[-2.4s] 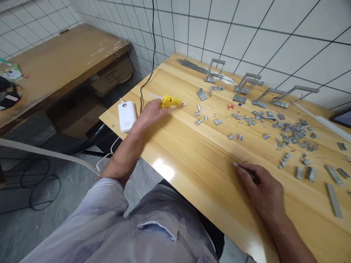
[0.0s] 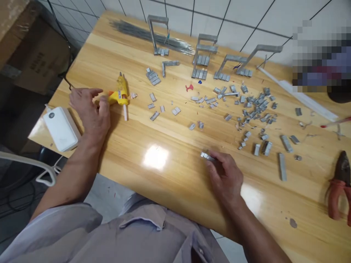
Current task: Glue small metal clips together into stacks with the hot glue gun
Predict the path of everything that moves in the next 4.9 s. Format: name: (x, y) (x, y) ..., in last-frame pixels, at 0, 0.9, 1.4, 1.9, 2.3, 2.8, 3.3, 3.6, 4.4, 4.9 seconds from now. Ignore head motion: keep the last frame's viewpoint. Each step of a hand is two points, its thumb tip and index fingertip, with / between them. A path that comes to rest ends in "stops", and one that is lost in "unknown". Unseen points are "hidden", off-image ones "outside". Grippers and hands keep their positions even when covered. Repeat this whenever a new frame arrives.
short gray metal staple strip: (208, 157) (201, 164) (201, 165) (201, 166) (202, 167) (204, 166) (203, 165) (202, 164) (202, 165) (197, 165)
left hand: (104, 101)/(101, 91) (190, 169)/(200, 156) (199, 166)/(201, 156) (198, 168)/(194, 160) (198, 168)/(195, 160) (198, 163)/(198, 155) (198, 163)/(196, 155) (198, 166)/(198, 153) (198, 165)/(198, 154) (200, 167)/(200, 156)
right hand: (208, 161)/(207, 154) (204, 163)/(203, 149) (205, 162)/(204, 149) (199, 163)/(199, 156) (199, 164)/(198, 159) (201, 163)/(201, 157) (204, 163)/(203, 158) (204, 163)/(203, 158) (203, 164)/(202, 158) (198, 164)/(198, 159)

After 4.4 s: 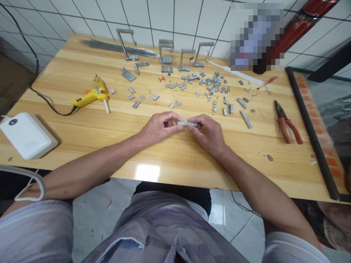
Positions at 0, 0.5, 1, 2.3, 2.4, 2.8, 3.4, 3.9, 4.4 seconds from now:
short gray metal staple strip: (187, 123) (183, 127) (183, 129) (180, 127) (178, 130) stops
long gray metal staple strip: (246, 119) (246, 119) (246, 119) (245, 113) (239, 112) (204, 118) (193, 133) (195, 131) (184, 128)
left hand: (185, 129)/(182, 123) (186, 129)/(185, 124) (180, 129)/(179, 130) (178, 125)/(173, 127) (175, 123)/(172, 127) (174, 119)/(174, 124) (184, 127)/(186, 126) (185, 126)/(184, 126) (186, 129)/(182, 126)
right hand: (188, 125)/(187, 123) (184, 129)/(183, 126) (189, 125)/(186, 124) (245, 106)/(246, 113) (240, 104)/(240, 111) (204, 109)/(202, 113) (189, 129)/(187, 128) (202, 118)/(191, 130) (192, 133)/(192, 132)

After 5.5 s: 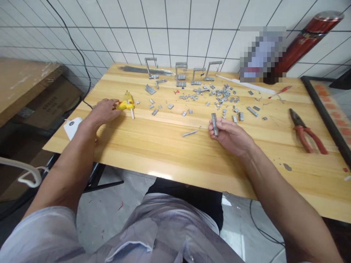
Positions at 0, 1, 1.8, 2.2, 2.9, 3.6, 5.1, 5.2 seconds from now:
yellow hot glue gun: (127, 104) (167, 103) (182, 131) (183, 132) (183, 132) (181, 131) (168, 124) (168, 124)
long gray metal staple strip: (215, 125) (215, 118) (207, 121) (207, 123) (206, 124) (206, 121) (206, 124) (204, 125)
left hand: (118, 111)/(119, 102) (161, 105)/(161, 103) (180, 131)/(179, 129) (179, 133)/(180, 130) (180, 134)/(180, 132) (179, 133)/(178, 131) (167, 122)/(169, 118) (173, 119)/(173, 119)
right hand: (213, 123)/(210, 123) (213, 113)/(210, 115) (205, 122)/(205, 121) (204, 119)/(204, 119) (203, 120)/(203, 121) (204, 121)/(211, 124) (204, 121)/(206, 121) (203, 122)/(205, 122)

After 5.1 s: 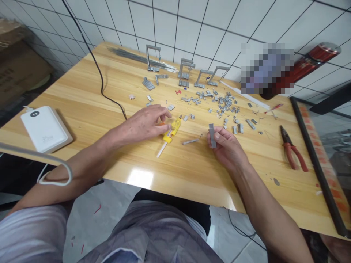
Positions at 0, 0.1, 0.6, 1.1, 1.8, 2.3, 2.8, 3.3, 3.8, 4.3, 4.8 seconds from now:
yellow hot glue gun: (172, 130) (172, 130) (172, 130) (172, 130) (172, 131) (185, 131) (184, 141) (187, 142) (189, 144) stops
long gray metal staple strip: (212, 136) (211, 137) (208, 143) (209, 143) (211, 139) (213, 135) (211, 135) (209, 135) stops
left hand: (169, 128)/(169, 122) (178, 127)/(176, 125) (208, 143)/(204, 142) (178, 104)/(168, 114) (159, 132)/(167, 126) (177, 133)/(179, 130) (180, 140)/(179, 139) (179, 143)/(178, 141) (181, 144)/(181, 140) (178, 144)/(177, 143) (179, 144)/(177, 142)
right hand: (213, 134)/(211, 131) (213, 135)/(210, 133) (212, 143)/(210, 143) (212, 142)/(208, 139) (212, 138)/(209, 133) (214, 134)/(212, 130) (209, 134)/(209, 132) (208, 136)/(207, 132) stops

